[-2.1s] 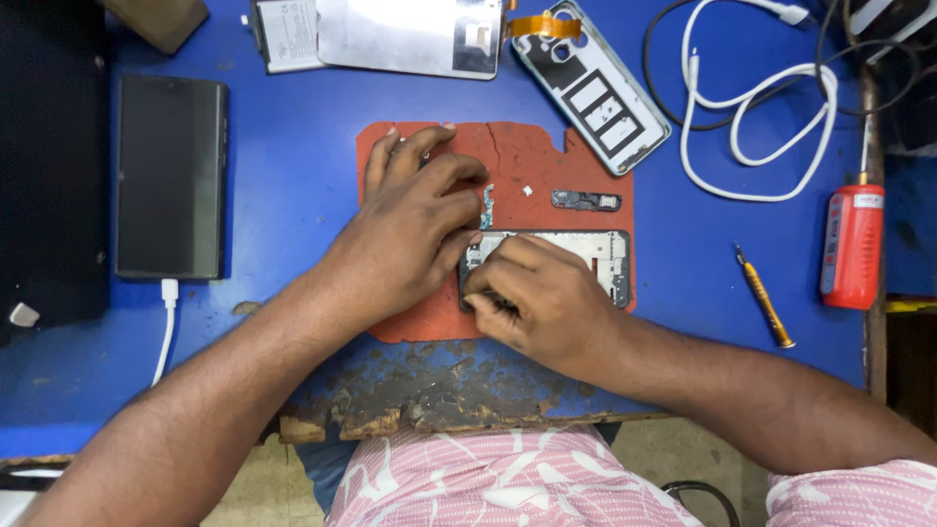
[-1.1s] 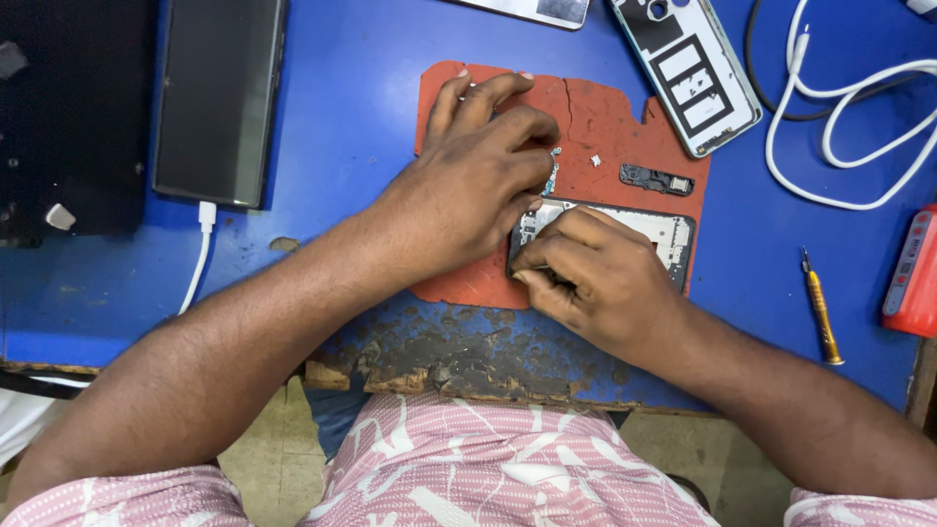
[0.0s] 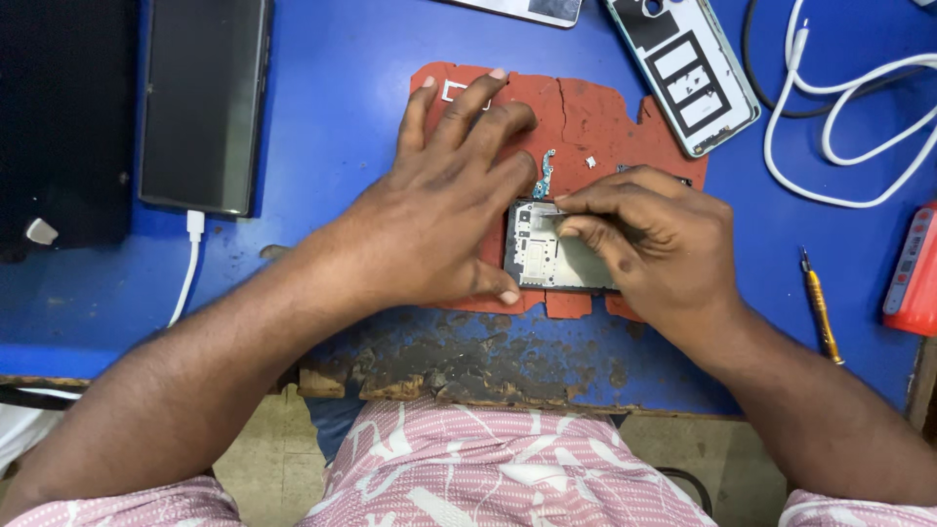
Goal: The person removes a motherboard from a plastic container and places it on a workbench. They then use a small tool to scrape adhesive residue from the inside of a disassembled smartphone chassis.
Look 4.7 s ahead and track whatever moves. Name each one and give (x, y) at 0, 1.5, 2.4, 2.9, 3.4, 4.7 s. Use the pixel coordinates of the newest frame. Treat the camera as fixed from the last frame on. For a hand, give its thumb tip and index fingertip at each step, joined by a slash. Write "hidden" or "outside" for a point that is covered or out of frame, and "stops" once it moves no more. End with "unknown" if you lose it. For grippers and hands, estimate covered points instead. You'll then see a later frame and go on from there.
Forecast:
black and silver smartphone chassis: (586, 252) (609, 252) stops
small metal scraper blade: (564, 214) (558, 223) (558, 239) (559, 236) (558, 229) (556, 224)
left hand: (510, 306)/(518, 174) (527, 326)/(530, 309) (521, 335)/(524, 319) (520, 333)/(525, 315) (520, 332)/(526, 312) (518, 329)/(530, 301)
right hand: (571, 219)/(568, 204) (541, 228)/(546, 209) (539, 243)/(549, 224) (538, 241)/(548, 224) stops

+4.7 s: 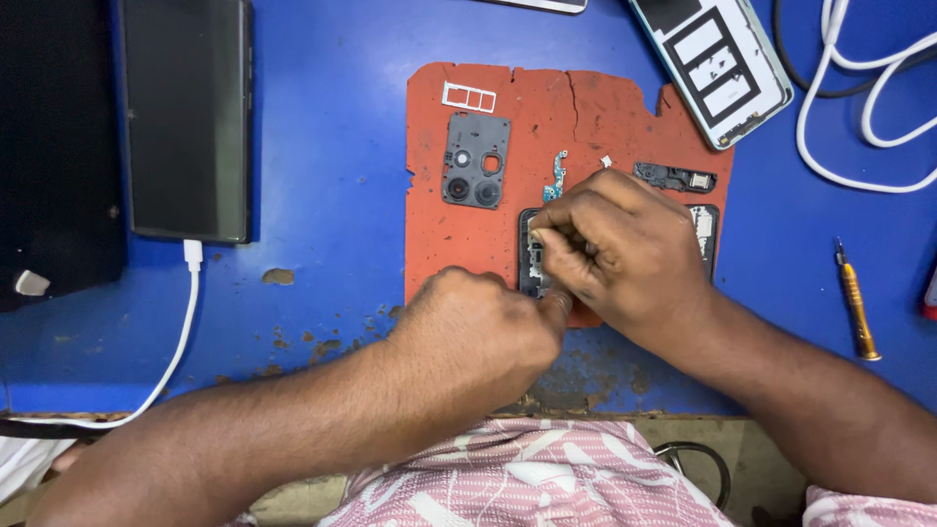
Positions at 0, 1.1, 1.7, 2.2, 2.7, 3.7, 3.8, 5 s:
black and silver smartphone chassis: (618, 252) (620, 252) (619, 251) (614, 252) (621, 255) (515, 292) (525, 296) (517, 288)
small metal scraper blade: (556, 231) (556, 217) (566, 225) (584, 227) (639, 148) (639, 170) (614, 185) (557, 195)
left hand: (520, 341)/(531, 310) (522, 342)/(534, 308) (525, 338)/(538, 309) (519, 338)/(544, 288) (527, 319)/(558, 217) (557, 214)/(555, 162) (572, 216)/(562, 161) (544, 177)/(541, 165)
right hand: (535, 244)/(546, 226) (536, 228)/(559, 218) (539, 230)/(568, 225) (561, 218)/(591, 227) (666, 166)/(672, 143) (642, 185)/(643, 164) (619, 195)/(617, 175) (569, 207)/(574, 186)

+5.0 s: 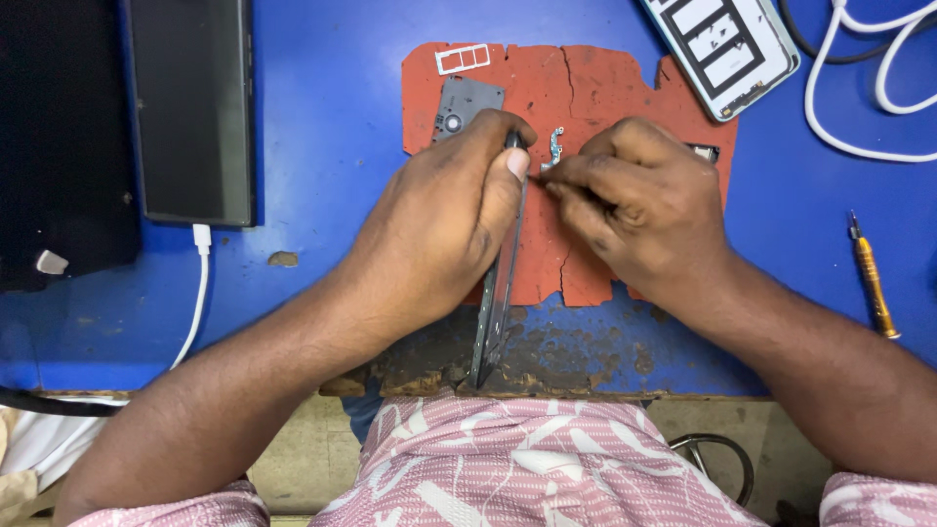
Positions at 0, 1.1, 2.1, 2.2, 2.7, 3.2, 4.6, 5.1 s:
black and silver smartphone chassis: (501, 263) (495, 256) (503, 265) (504, 265) (501, 273) (509, 227) (497, 221) (488, 202)
small metal scraper blade: (543, 179) (548, 168) (548, 175) (549, 170) (550, 212) (544, 165) (579, 224) (581, 168)
left hand: (520, 154)/(520, 146) (499, 132)/(499, 146) (519, 158)/(514, 151) (522, 160)/(516, 151) (527, 171)/(518, 153) (525, 142)/(516, 77) (507, 134)/(506, 96) (463, 127)/(486, 50)
right hand: (556, 191)/(558, 169) (566, 178)/(563, 159) (564, 184)/(568, 166) (564, 180)/(569, 162) (554, 218)/(557, 201) (551, 173)/(557, 157) (566, 226)/(575, 224) (600, 171)/(597, 159)

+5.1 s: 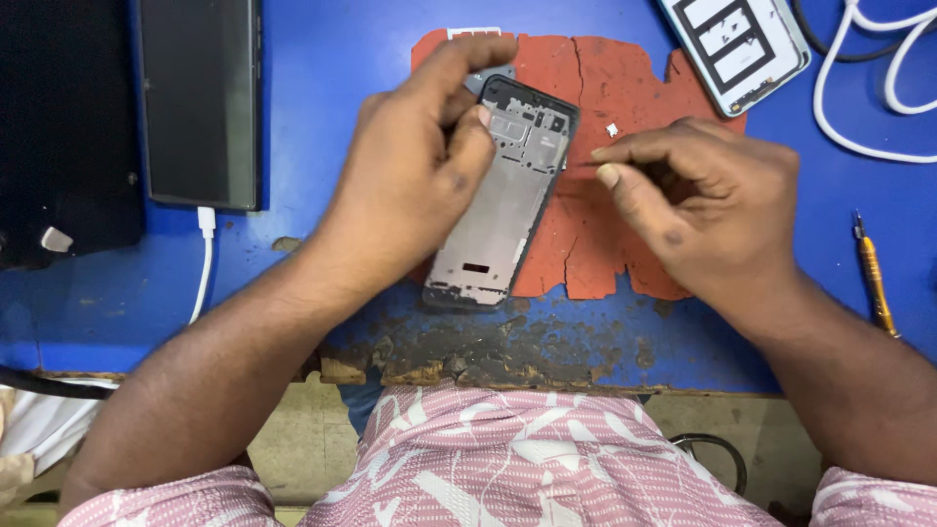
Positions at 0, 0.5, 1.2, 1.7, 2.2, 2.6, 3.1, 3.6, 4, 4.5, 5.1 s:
black and silver smartphone chassis: (501, 195) (522, 131) (554, 161) (579, 215) (583, 273) (536, 206) (476, 212) (511, 209) (534, 175) (523, 155) (542, 155)
small metal scraper blade: (594, 162) (685, 96) (660, 123) (668, 108) (687, 99) (633, 138) (607, 148) (580, 159) (567, 180) (558, 182) (572, 175)
small blue circuit board: (564, 144) (564, 144) (564, 144) (564, 144) (564, 144) (564, 144) (563, 127) (609, 108) stops
left hand: (478, 119)/(503, 42) (485, 154)/outside (512, 224)/(547, 28) (529, 276)/(595, 62) (526, 392)/(619, 222) (561, 222)/(559, 105) (495, 127)/(510, 70) (541, 148)/(512, 72) (538, 192)/(499, 46) (519, 156)/(512, 26) (567, 156)/(532, 34)
right hand: (613, 166)/(611, 154) (697, 103)/(698, 86) (678, 133)/(683, 113) (698, 112)/(694, 91) (709, 117)/(711, 96) (657, 148)/(659, 119) (560, 213)/(568, 200) (590, 157)/(591, 140) (572, 182)/(573, 164) (577, 190)/(576, 169) (573, 178)/(582, 160)

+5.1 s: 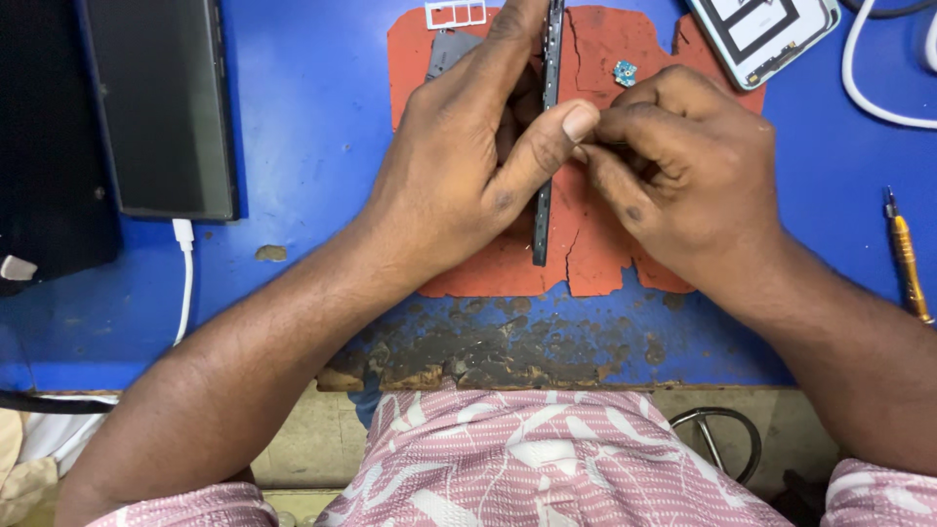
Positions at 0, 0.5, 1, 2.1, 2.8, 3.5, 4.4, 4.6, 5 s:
small metal scraper blade: (583, 143) (580, 140) (573, 159) (555, 210) (557, 238) (563, 168) (547, 183) (549, 177) (545, 206)
right hand: (583, 146)/(594, 126) (580, 144)/(594, 126) (572, 170)/(584, 141) (556, 227)/(565, 202) (556, 257)/(561, 240) (564, 176)/(573, 157) (555, 191)/(549, 163) (561, 184)/(552, 154) (551, 219)/(552, 191)

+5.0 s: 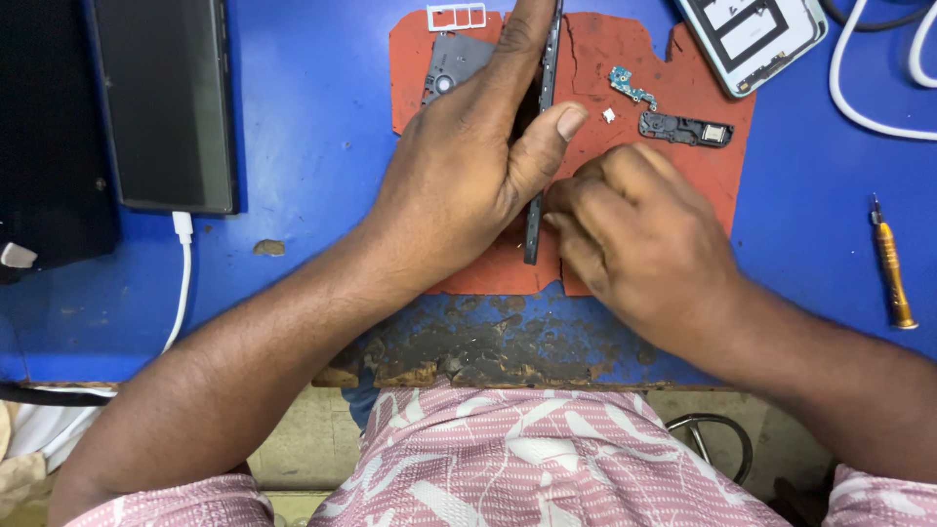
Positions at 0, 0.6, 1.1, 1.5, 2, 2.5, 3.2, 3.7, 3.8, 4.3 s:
black and silver smartphone chassis: (543, 124) (540, 124) (538, 124) (542, 120) (526, 97) (521, 84) (534, 110) (520, 83) stops
small metal scraper blade: (549, 214) (548, 210) (545, 221) (548, 238) (604, 165) (598, 176) (597, 134) (580, 119) (579, 123) (587, 117)
left hand: (575, 122)/outside (573, 122)/outside (572, 122)/outside (572, 121)/outside (500, 94)/outside (537, 182)/(493, 14) (575, 231)/outside (570, 224)/outside (563, 219)/outside (565, 212)/outside
right hand: (555, 226)/(556, 199) (557, 216)/(558, 192) (557, 235)/(557, 214) (569, 248)/(562, 236) (598, 174)/(592, 167) (610, 182)/(597, 173) (610, 148)/(609, 124) (593, 133)/(594, 111) stops

